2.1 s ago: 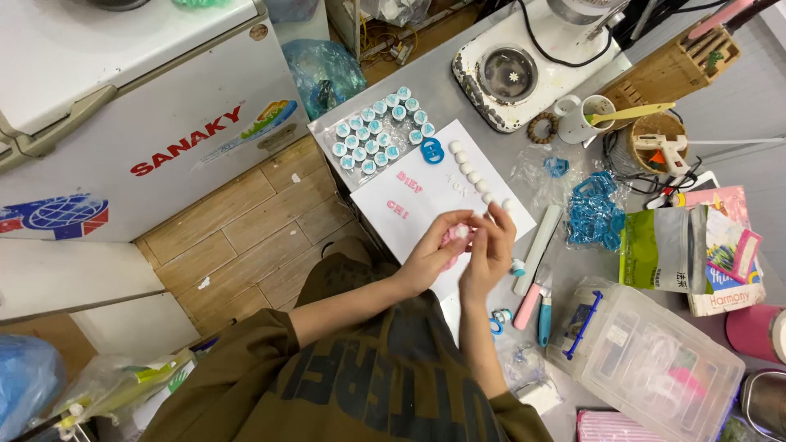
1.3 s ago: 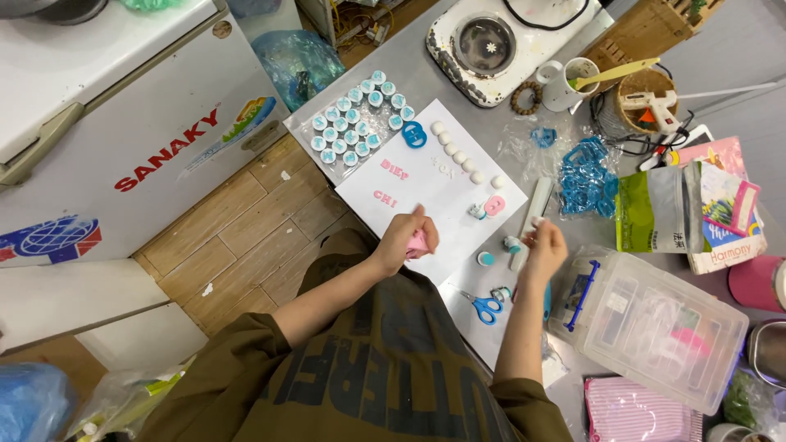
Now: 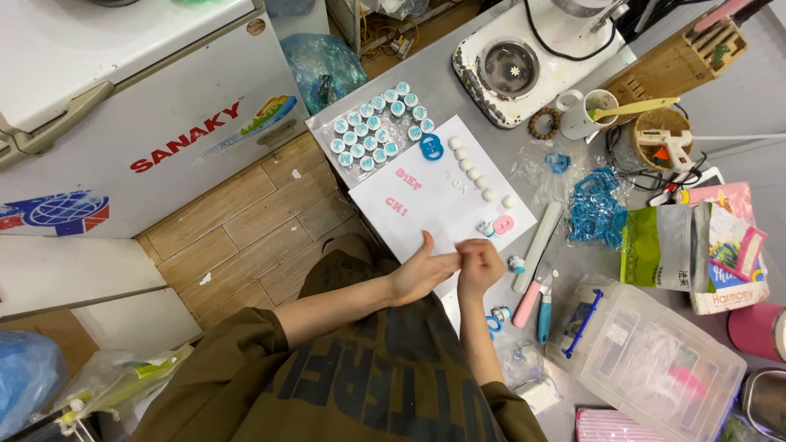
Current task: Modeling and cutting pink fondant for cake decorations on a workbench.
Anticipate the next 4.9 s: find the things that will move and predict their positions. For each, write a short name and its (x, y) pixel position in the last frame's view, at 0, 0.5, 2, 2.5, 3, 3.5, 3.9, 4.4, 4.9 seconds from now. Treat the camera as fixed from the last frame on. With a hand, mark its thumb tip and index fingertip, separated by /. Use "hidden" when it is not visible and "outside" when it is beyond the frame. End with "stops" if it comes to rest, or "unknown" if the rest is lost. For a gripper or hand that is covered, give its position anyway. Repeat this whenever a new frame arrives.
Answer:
pink fondant lump: (454, 264) (478, 286) (431, 258) (408, 251) (384, 243) (368, 228) (377, 235) (389, 244) (392, 239)
left hand: (423, 232)/(474, 256) (475, 203)/(474, 198) (436, 261)/(434, 251) (410, 262)/(415, 245) (386, 215)/(402, 220) (352, 200)/(361, 235) (392, 233)/(442, 256) (387, 215)/(410, 219) (371, 212)/(385, 243)
right hand: (470, 240)/(465, 249) (504, 272)/(476, 288) (443, 241)/(432, 251) (508, 261)/(483, 281) (371, 272)/(397, 228) (433, 263)/(445, 241) (449, 244)/(445, 247) (378, 269)/(403, 228) (407, 273)/(416, 245)

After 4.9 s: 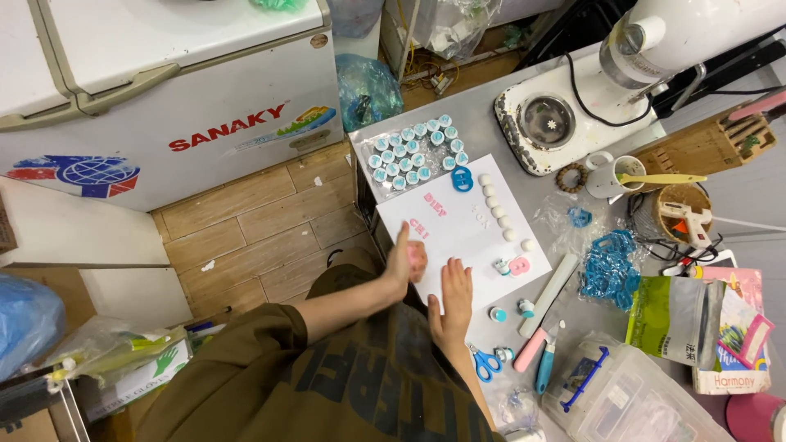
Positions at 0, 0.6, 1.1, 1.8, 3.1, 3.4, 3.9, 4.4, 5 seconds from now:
pink fondant lump: (416, 257) (411, 253) (406, 250) hidden (474, 291) (465, 283) (449, 268) (469, 262) (482, 264)
left hand: (401, 227)/(409, 259) (447, 278)/(461, 298) (406, 222)/(417, 234) (437, 260)/(474, 282) (459, 339)/(477, 286) (449, 296)/(458, 264) (440, 271)/(463, 253) (467, 255)/(470, 255) (468, 255)/(492, 254)
right hand: (433, 291)/(448, 265) (510, 273)/(487, 287) (439, 287)/(463, 261) (512, 273)/(496, 281) (503, 271)/(481, 281) (526, 275)/(503, 296) (453, 272)/(444, 259) (466, 268)/(460, 266) (502, 263)/(490, 252)

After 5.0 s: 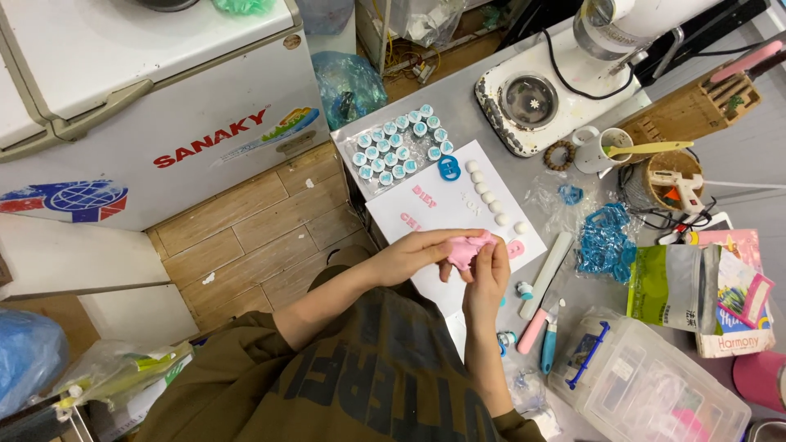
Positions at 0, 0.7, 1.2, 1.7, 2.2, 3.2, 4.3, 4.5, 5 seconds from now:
pink fondant lump: (467, 249) (456, 255) (433, 244) (413, 235) (402, 240) hidden (365, 253) (396, 252) (314, 229)
left hand: (451, 241)/(475, 239) (452, 236)/(450, 232) (451, 288)/(467, 266) (423, 208)/(440, 198) (406, 208)/(415, 223) (330, 236)/(375, 250) (287, 224)/(354, 224) (316, 233)/(364, 240) (312, 193)/(324, 208)
right hand: (488, 247)/(476, 237) (452, 264)/(455, 246) (538, 242)/(513, 268) (388, 269)/(426, 227) (433, 293)/(435, 277) (369, 268)/(373, 256) (352, 247)/(372, 241) (399, 267)/(396, 253) (305, 280)/(335, 238)

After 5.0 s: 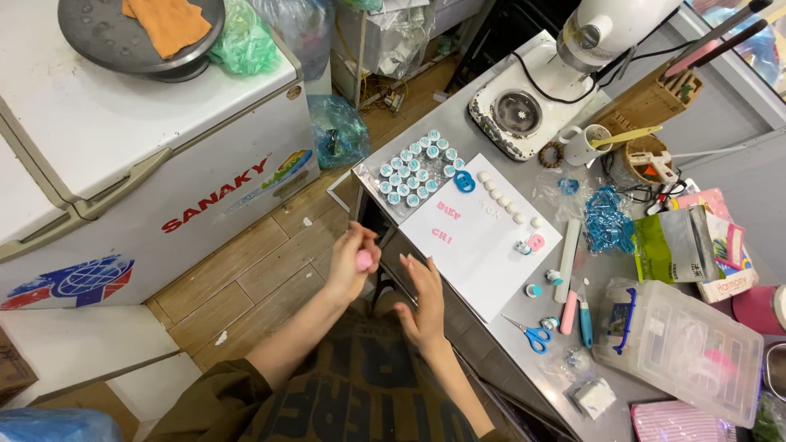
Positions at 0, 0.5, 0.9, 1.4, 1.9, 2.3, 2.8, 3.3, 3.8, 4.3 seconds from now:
pink fondant lump: (364, 260) (369, 260) (374, 259) (379, 258) (387, 261) (382, 260) (376, 257) (431, 265) (494, 274) (434, 257)
left hand: (356, 226)/(369, 238) (376, 251)/(409, 245) (394, 265)/(418, 268) (379, 235)/(392, 235) (372, 246)/(397, 269) (384, 266)/(425, 274) (371, 232)/(387, 237) (384, 237)/(418, 255) (428, 256)/(461, 270) (421, 228)/(437, 241)
right hand: (391, 306)/(409, 262) (385, 285)/(393, 255) (457, 254)/(448, 270) (407, 292)/(421, 252) (386, 289)/(389, 264) (481, 268)/(454, 273) (379, 292)/(395, 261) (399, 295)/(408, 267) (486, 252)/(491, 270) (447, 299)/(471, 257)

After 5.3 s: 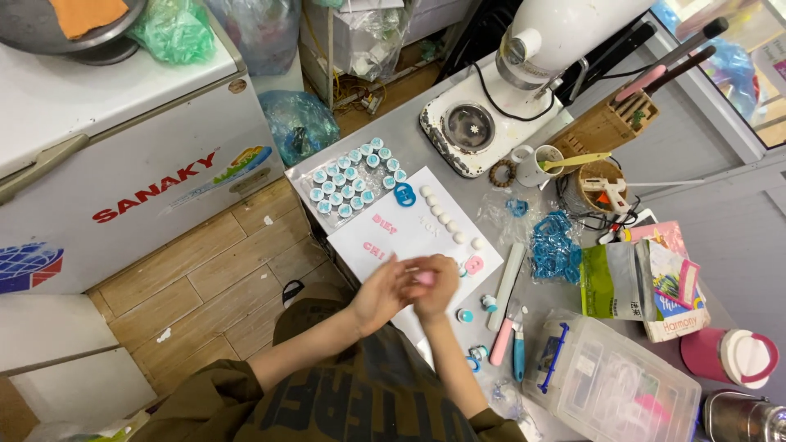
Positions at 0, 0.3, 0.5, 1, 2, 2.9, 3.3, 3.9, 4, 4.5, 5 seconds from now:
pink fondant lump: (424, 279) (373, 258) hidden hidden hidden hidden (391, 272) (430, 283) (444, 291) (402, 285) (385, 273)
left hand: (390, 255)/(423, 263) (376, 231)/(385, 235) (353, 222)/(364, 245) (385, 272)/(422, 255) (355, 224)/(370, 256) (372, 263)/(428, 259) (382, 239)/(400, 233) (386, 251)/(415, 243) (388, 260)/(416, 251) (395, 251)/(424, 264) (373, 232)/(387, 266)
right hand: (414, 285)/(424, 265) (382, 299)/(396, 271) (390, 303)/(394, 287) (426, 260)/(435, 266) (384, 307)/(399, 277) (510, 289)/(485, 300) (374, 330)/(400, 279) (409, 277)/(422, 263) (422, 281)/(434, 271) (400, 301)/(398, 273) (408, 309)/(406, 288)

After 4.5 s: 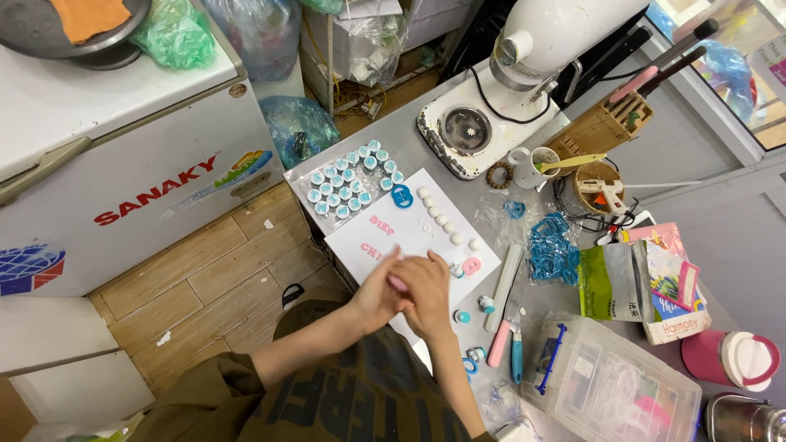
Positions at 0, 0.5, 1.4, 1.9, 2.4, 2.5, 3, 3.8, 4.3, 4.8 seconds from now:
pink fondant lump: (399, 282) (383, 271) (442, 297) hidden hidden hidden (396, 278) hidden hidden (395, 282)
left hand: (393, 250)/(421, 263) (371, 231)/(385, 264) (410, 267)/(439, 283) (380, 234)/(379, 263) (383, 262)/(427, 264) (393, 268)/(439, 271) (401, 249)/(421, 247) (386, 249)/(429, 260) (411, 275)/(441, 292) (399, 250)/(413, 255)
right hand: (396, 298)/(394, 271) (405, 305)/(402, 285) (444, 290)/(436, 287) (412, 315)/(412, 284) (439, 281)/(444, 274) (464, 287)/(460, 286) (391, 317)/(403, 270) (409, 289)/(416, 270) (497, 305)/(467, 301) (418, 321)/(425, 290)

